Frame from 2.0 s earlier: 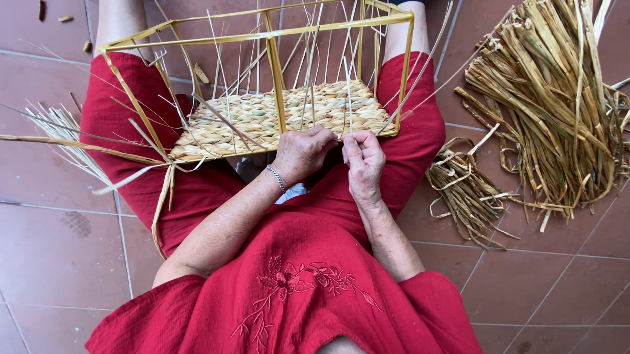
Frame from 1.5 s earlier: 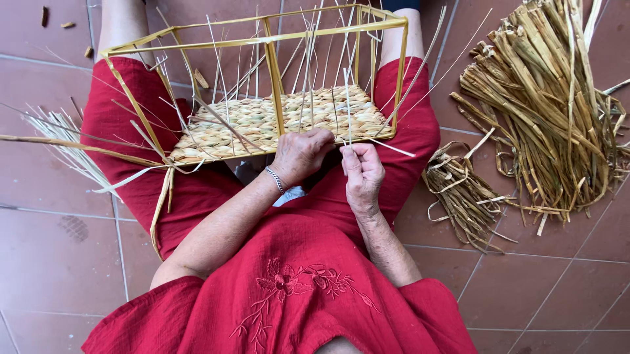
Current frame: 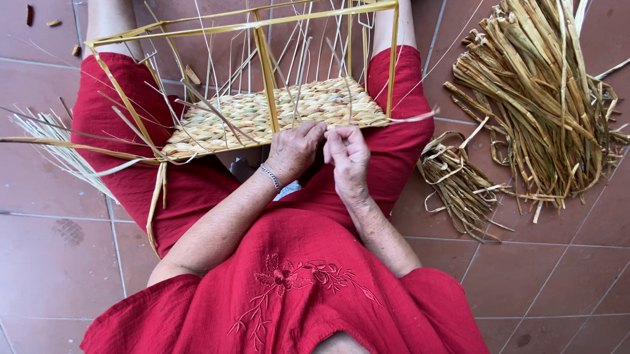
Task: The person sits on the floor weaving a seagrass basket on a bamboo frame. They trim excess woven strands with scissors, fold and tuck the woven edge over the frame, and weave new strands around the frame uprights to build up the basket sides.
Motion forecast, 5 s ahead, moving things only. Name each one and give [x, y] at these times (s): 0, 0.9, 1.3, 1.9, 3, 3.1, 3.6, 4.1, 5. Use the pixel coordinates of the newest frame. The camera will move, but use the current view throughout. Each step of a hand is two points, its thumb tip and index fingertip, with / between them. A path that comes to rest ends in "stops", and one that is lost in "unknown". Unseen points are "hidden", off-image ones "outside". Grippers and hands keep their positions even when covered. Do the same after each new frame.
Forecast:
woven seagrass basket on a yellow frame: [264, 98] [265, 97] [266, 101] [260, 98] [263, 87] [264, 80] [276, 53] [245, 53] [267, 42]
left hand: [317, 139]/[323, 126] [323, 131]/[318, 127] [316, 135]/[314, 123] [345, 116]/[345, 110] [352, 113]/[354, 109] [355, 107]/[358, 96] [228, 158]/[230, 147] [182, 124]/[164, 105] [168, 80]/[163, 78]
right hand: [333, 133]/[332, 136] [317, 97]/[324, 80] [365, 148]/[372, 136] [366, 106]/[366, 103] [371, 106]/[376, 92] [375, 97]/[380, 84] [375, 76]/[387, 70] [274, 94]/[264, 77] [260, 24]/[255, 13]

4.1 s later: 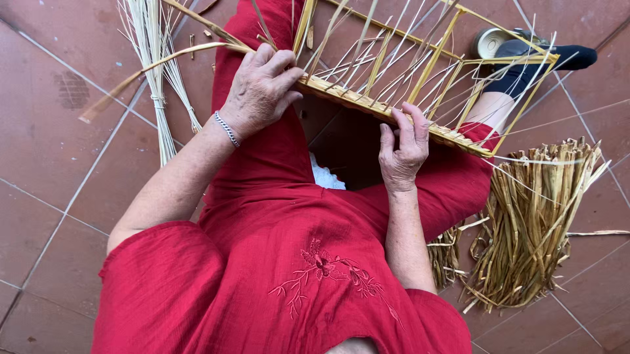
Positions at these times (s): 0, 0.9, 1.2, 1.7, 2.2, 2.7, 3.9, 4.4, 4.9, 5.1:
woven seagrass basket on a yellow frame: [399, 84] [429, 92] [437, 88] [434, 72] [444, 55] [451, 31] [460, 30] [459, 34] [457, 32] [454, 34]
long tan seagrass weaving strand: [162, 61] hidden hidden hidden [279, 15] [237, 12] outside outside outside outside
left hand: [298, 97]/[303, 75] [326, 60]/[323, 56] [344, 45]/[340, 43] [341, 24]/[342, 8] [288, 23]/[297, 31] [274, 13]/[275, 12] [335, 4]/outside outside [340, 11]/outside [347, 23]/[342, 4]
right hand: [386, 124]/[395, 109] [439, 78]/[449, 73] [501, 114]/[517, 110] [545, 80]/[567, 72] [472, 71]/[480, 65] [367, 53]/[369, 44] [346, 21]/outside outside outside outside

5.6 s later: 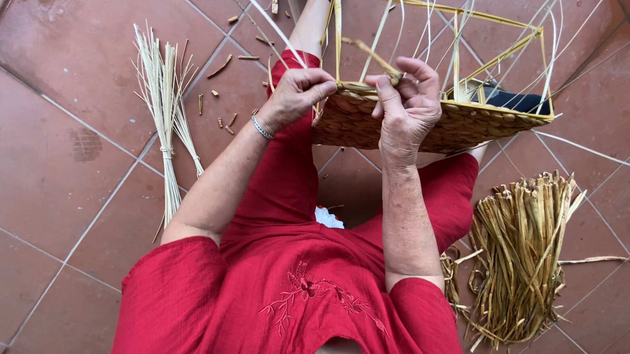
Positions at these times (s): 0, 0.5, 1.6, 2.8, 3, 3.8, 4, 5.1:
woven seagrass basket on a yellow frame: [428, 100] [437, 108] [413, 68] [404, 62] [403, 62] [402, 62] [425, 68] [432, 104]
long tan seagrass weaving strand: [386, 67] [389, 48] hidden [324, 41] [326, 37] [334, 37] [332, 57] [323, 150]
left hand: [333, 86]/[337, 88] [368, 44]/[374, 24] [350, 48]/[350, 37] [331, 39]/[342, 18] [336, 37]/[347, 16] [340, 19]/[351, 2] [358, 35]/[365, 4] [328, 86]/[334, 73]
right hand: [386, 78]/[403, 63] [364, 86]/[380, 77] [337, 84]/[343, 52] [343, 46]/[355, 54] [343, 46]/[353, 51] [350, 53]/[352, 54] [340, 99]/[342, 98] [343, 139]/[337, 132]

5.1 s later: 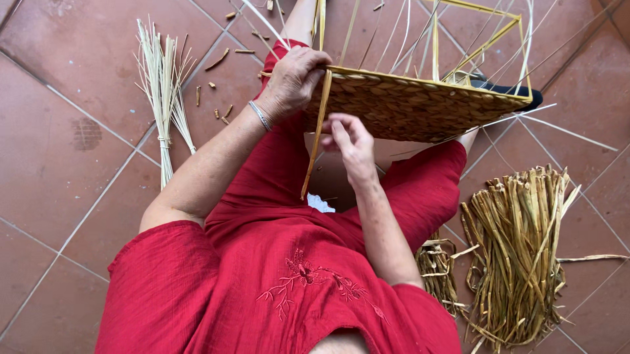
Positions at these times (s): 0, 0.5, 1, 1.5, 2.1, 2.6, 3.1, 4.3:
woven seagrass basket on a yellow frame: [418, 87] [415, 95] stops
long tan seagrass weaving strand: [317, 133] [319, 133] [316, 110] [323, 148] [319, 47] [320, 48] [321, 48] [332, 53]
left hand: [321, 72]/[326, 58] [318, 98]/[320, 98] [317, 96]/[317, 98] [316, 90]/[325, 68] [323, 67]/[318, 65] unknown
right hand: [336, 125]/[331, 119] [328, 101]/[330, 103] [336, 99]/[335, 102] [324, 140]/[333, 128] [345, 130]/[356, 108] [346, 110]/[336, 80] [345, 113]/[336, 83] [341, 109]/[341, 86]

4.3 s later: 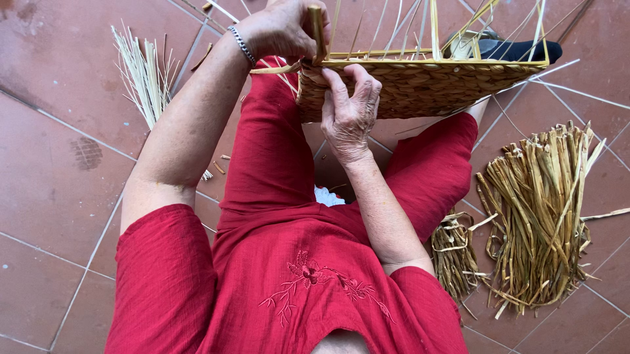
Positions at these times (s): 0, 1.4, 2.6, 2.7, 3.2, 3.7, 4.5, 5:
long tan seagrass weaving strand: [317, 29] [344, 105] [367, 103] [356, 84] [308, 26] [315, 25] [327, 22] [332, 27]
left hand: [313, 57]/[322, 46] [314, 63]/[324, 54] [326, 69]/[331, 53] [328, 60]/[329, 49] outside unknown
right hand: [333, 92]/[329, 68] [368, 137]/[373, 139] [381, 86]/[362, 76] [374, 79]/[356, 69] [339, 88]/[341, 65] [346, 90]/[340, 65] [344, 95]/[338, 67] [341, 95]/[343, 70]

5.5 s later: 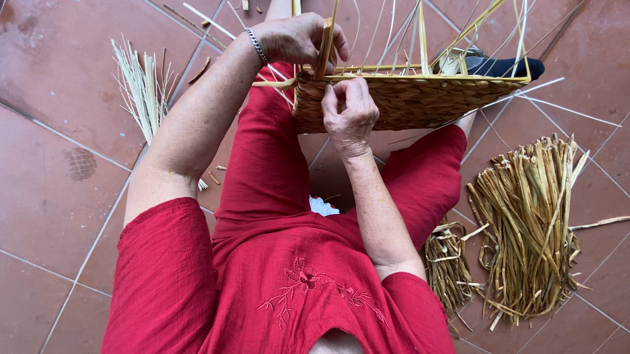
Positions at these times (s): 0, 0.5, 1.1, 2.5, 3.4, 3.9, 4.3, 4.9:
woven seagrass basket on a yellow frame: [406, 83] [403, 83] [408, 83] [358, 52] [320, 44] [313, 37] [313, 39] [394, 52]
long tan seagrass weaving strand: [326, 44] [340, 114] [339, 87] outside outside outside [315, 3] hidden
left hand: [329, 74]/[341, 62] [311, 76]/[334, 63] [326, 45]/[322, 55] outside outside outside [319, 18]/[330, 9] [326, 47]/[332, 40]
right hand: [331, 87]/[339, 93] [355, 148]/[360, 148] [342, 89]/[357, 105] [340, 5]/[331, 16] [316, 53]/[311, 27] [310, 49]/[313, 27] [303, 49]/[305, 24] [317, 78]/[319, 51]

